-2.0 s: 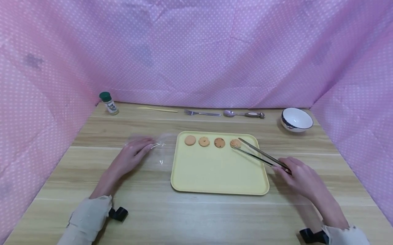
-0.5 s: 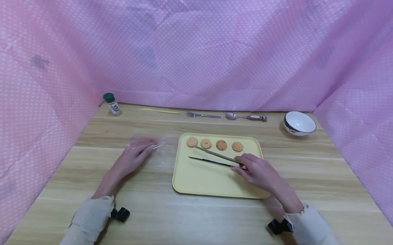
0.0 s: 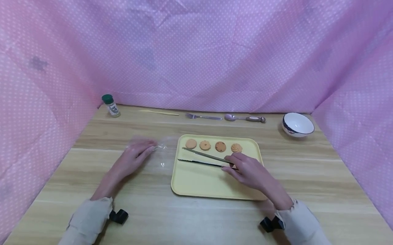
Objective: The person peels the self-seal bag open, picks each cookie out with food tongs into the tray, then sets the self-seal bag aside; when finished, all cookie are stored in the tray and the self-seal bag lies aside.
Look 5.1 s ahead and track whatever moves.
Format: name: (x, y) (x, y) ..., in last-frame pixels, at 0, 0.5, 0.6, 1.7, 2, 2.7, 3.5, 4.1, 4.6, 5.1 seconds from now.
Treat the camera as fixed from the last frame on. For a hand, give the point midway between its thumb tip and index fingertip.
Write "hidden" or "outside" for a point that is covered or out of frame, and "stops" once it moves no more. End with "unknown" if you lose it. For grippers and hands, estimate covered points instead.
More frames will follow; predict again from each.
metal food tongs: (209, 160) (200, 160) (198, 159) (183, 157) (179, 156) (172, 157) (167, 156) stops
right hand: (223, 167) (214, 165) (212, 165) (196, 162) (191, 161) (182, 162) (175, 162) (174, 163) stops

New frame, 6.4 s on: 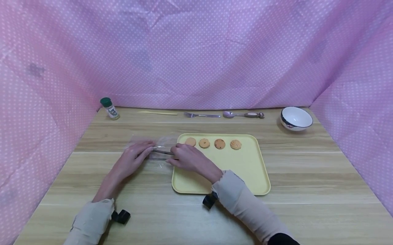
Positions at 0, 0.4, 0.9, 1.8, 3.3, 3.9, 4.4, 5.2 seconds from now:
metal food tongs: (162, 155) (161, 156) (161, 156) (162, 157) (175, 158) (180, 160) (181, 160) (185, 161)
right hand: (169, 161) (168, 161) (168, 162) (169, 163) (190, 166) (193, 167) (191, 167) (198, 169)

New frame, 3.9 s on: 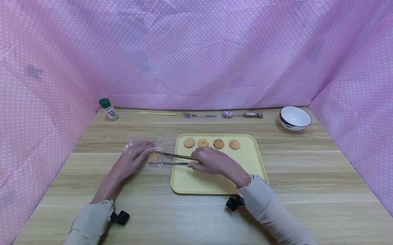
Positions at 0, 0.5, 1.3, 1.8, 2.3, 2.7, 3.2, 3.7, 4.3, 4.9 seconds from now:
metal food tongs: (179, 160) (179, 160) (183, 162) (195, 159) (208, 161) (214, 163) (215, 164) (216, 164) (207, 159) (190, 156)
round cookie with dark chips: (152, 157) (152, 158) (155, 160) (167, 156) (179, 157) (186, 158) stops
right hand: (192, 167) (189, 167) (197, 169) (210, 168) (221, 171) (226, 172) (228, 173) (227, 171) (221, 166) (204, 164)

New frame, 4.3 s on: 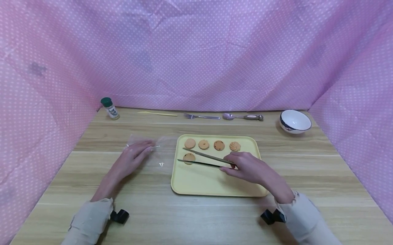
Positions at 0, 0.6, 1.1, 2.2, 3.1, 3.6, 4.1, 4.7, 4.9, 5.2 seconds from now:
metal food tongs: (208, 160) (191, 157) (175, 156) (160, 157) (157, 160) stops
right hand: (222, 168) (205, 166) (188, 163) (171, 162) (168, 165) stops

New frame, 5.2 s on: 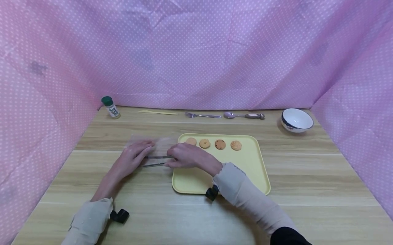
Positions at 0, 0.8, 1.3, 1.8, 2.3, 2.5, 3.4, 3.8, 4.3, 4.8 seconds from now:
metal food tongs: (157, 161) (156, 161) (155, 160) (156, 160) (158, 161) (161, 160) (172, 160) (179, 160) (187, 159) (199, 158)
flower-shaped cookie: hidden hidden hidden hidden hidden hidden (145, 160) (151, 159) (159, 157) (170, 154)
right hand: (168, 165) (165, 164) (165, 164) (165, 164) (167, 164) (171, 164) (188, 165) (195, 165) (204, 166) (216, 166)

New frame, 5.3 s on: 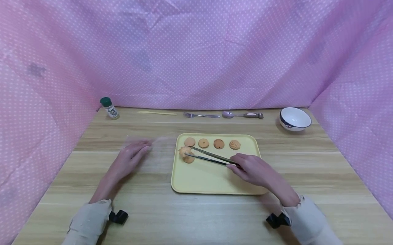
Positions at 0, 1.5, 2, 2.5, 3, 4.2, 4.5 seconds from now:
metal food tongs: (215, 159) (235, 169) (235, 169) (238, 169) (251, 161) (281, 155) (281, 157)
flower-shaped cookie: (185, 152) (205, 158) stops
right hand: (229, 167) (249, 180) (250, 181) (251, 180) (263, 174) (290, 172) (290, 173)

